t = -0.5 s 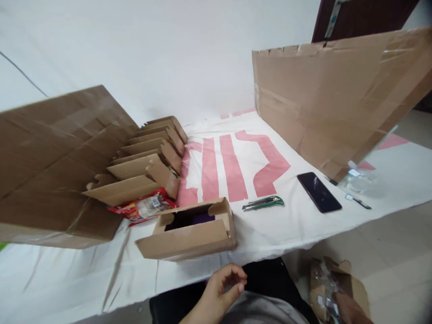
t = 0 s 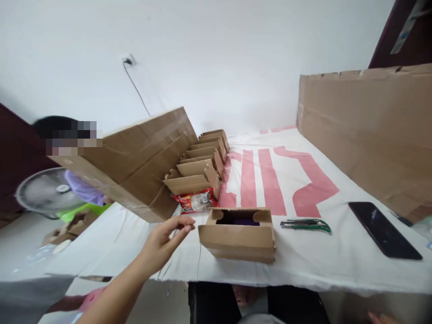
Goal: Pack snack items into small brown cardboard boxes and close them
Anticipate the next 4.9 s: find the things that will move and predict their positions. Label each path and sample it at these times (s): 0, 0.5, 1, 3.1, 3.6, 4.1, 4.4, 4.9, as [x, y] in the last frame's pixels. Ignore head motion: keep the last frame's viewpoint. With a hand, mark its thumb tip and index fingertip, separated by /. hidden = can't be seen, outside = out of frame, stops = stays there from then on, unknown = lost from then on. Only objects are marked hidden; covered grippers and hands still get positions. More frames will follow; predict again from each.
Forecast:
small brown cardboard box: [238, 235] [241, 240] [243, 235] [240, 237] [247, 247] [215, 227] [207, 228] [196, 234]
purple tissue pack: [242, 222] [242, 222] [242, 222] [242, 222] [247, 247] [245, 194] [248, 214] [235, 216]
left hand: [190, 227]/[193, 227] [205, 260]/[221, 258] [206, 259]/[215, 255] [212, 267]/[225, 248] [220, 271]/[229, 255] [178, 251]/[196, 243] [181, 249]/[193, 241] [221, 235]/[223, 200]

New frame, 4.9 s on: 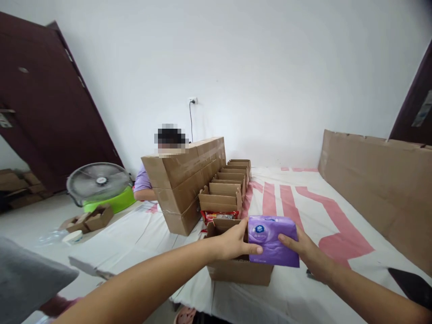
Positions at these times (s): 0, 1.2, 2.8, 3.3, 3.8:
small brown cardboard box: [238, 257] [238, 257] [212, 241] stops
purple tissue pack: [273, 241] [236, 182] [228, 278] [239, 273] [229, 270]
left hand: [265, 254]/[262, 223] [236, 178]/[235, 177] [203, 260]/[197, 249] [202, 261]/[196, 255] [194, 259]/[191, 248]
right hand: [278, 233]/[274, 222] [240, 179]/[240, 181] [235, 301]/[242, 255] [234, 300]/[246, 260] [232, 293]/[242, 257]

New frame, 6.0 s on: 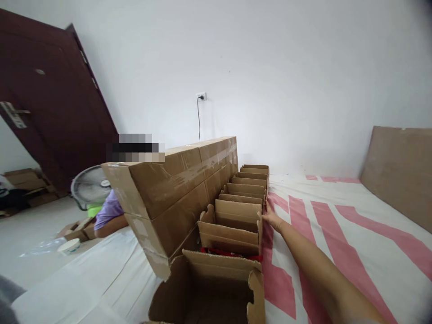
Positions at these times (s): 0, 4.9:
red snack packet: [233, 255] [247, 231]
small brown cardboard box: [231, 229] [244, 204]
right hand: [255, 213]/[263, 196] [263, 231]/[265, 227]

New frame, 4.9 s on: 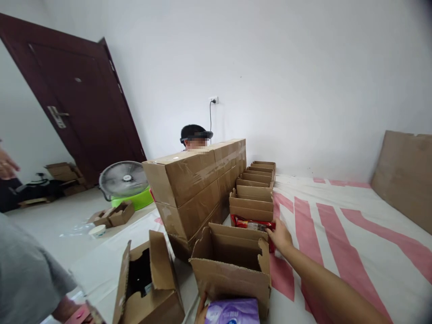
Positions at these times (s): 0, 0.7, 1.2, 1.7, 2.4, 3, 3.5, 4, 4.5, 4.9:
small brown cardboard box: hidden [236, 249] [238, 234] [244, 222] [242, 227] stops
purple tissue pack: hidden [234, 298] [239, 282] [244, 255] [244, 259] stops
taped small brown cardboard box: [147, 283] [147, 283] [147, 283] [147, 283] [147, 283] [144, 292] [148, 295] [140, 310] [139, 320] outside
red snack packet: [253, 225] [271, 223] [271, 223] hidden hidden hidden hidden hidden hidden hidden
right hand: [268, 227]/[270, 223] [265, 290]/[268, 233] [257, 270]/[263, 228] [262, 244]/[267, 227] [255, 287]/[254, 273] outside outside outside/[241, 313] outside/[140, 312] outside

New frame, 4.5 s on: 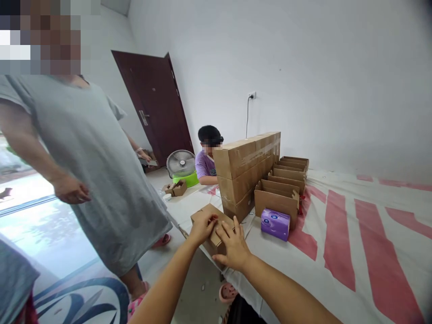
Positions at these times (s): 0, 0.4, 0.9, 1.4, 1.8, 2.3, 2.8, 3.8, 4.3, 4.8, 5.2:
taped small brown cardboard box: [215, 232] [228, 246] [316, 296] [316, 298] [313, 305] [313, 301] [317, 298] [314, 301] [305, 294] [316, 293] [317, 293]
green utility knife: hidden outside outside outside [276, 255] [303, 273] outside outside stops
left hand: [214, 219]/[218, 217] [220, 228]/[222, 218] [282, 270]/[287, 255] [282, 272]/[286, 255] [282, 276]/[279, 247] [282, 275]/[280, 248] [282, 274]/[284, 260] [281, 274]/[282, 258] [282, 271]/[285, 259] [282, 272]/[282, 257] [284, 268]/[284, 255]
right hand: [212, 263]/[215, 229] [241, 282]/[236, 247] outside/[361, 317] outside [315, 264]/[300, 256] [339, 284]/[321, 277] outside/[423, 318] [314, 275]/[308, 270] [318, 303]/[314, 311] outside outside

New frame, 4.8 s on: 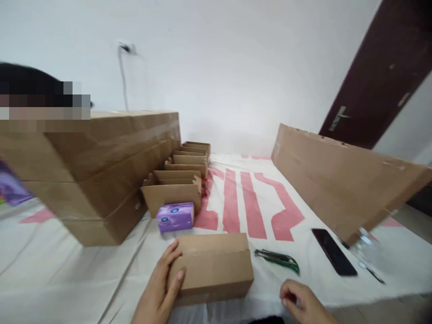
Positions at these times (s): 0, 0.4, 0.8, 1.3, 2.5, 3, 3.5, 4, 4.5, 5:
taped small brown cardboard box: [213, 266] [209, 268] [215, 270] [218, 272] [221, 270] [225, 268] [223, 259] [189, 243] [188, 240] [188, 240]
green snack pack: hidden hidden hidden hidden hidden hidden hidden [207, 205] [204, 169] [199, 170]
left hand: [181, 272]/[182, 254] [182, 267]/[184, 251] [179, 271]/[180, 254] [178, 297]/[183, 298] [172, 313]/[175, 301] [171, 313]/[179, 293] [179, 308]/[185, 292] [162, 264]/[161, 250] [195, 182]/[193, 168] [192, 180]/[189, 170]
right hand: [285, 303]/[284, 308] [306, 294]/[302, 297] [303, 291]/[300, 297] [269, 266]/[261, 266] [225, 284]/[197, 280] unknown

